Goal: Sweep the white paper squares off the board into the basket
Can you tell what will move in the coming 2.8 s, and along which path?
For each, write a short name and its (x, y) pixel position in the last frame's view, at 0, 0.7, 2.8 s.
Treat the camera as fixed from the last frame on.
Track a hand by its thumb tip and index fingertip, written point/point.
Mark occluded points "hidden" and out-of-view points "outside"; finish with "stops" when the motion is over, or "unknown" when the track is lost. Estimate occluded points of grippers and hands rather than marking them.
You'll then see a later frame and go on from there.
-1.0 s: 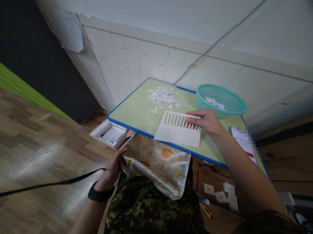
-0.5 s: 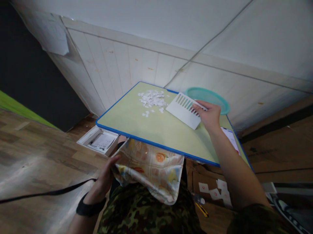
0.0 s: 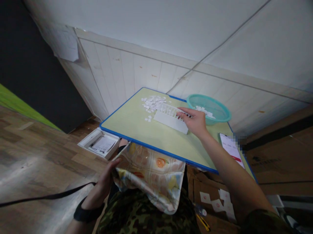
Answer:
white slotted plastic scraper: (172, 118) (155, 111) (154, 117)
right hand: (179, 113)/(178, 109) (160, 106)/(158, 102) (163, 118)/(159, 114)

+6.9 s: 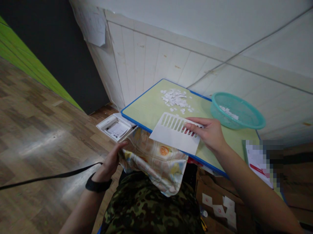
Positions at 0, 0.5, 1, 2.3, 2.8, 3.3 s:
white slotted plastic scraper: (176, 133) (203, 109) (202, 114) (197, 107) (188, 104) (189, 99)
right hand: (186, 124)/(186, 119) (214, 103)/(215, 99) (214, 107)/(213, 104) (208, 100)/(208, 96) (197, 97)/(197, 95) (198, 94)/(197, 89)

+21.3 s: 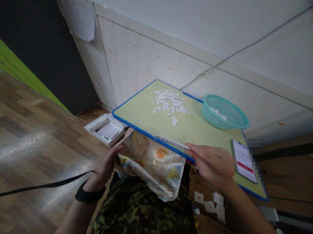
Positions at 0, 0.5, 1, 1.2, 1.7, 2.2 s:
white slotted plastic scraper: (173, 144) (181, 134) (198, 127) (192, 123) (197, 121) (191, 123)
right hand: (192, 154)/(189, 148) (199, 143)/(197, 136) (210, 130)/(210, 124) (207, 125)/(205, 119) (210, 123)/(209, 118) (204, 125)/(201, 119)

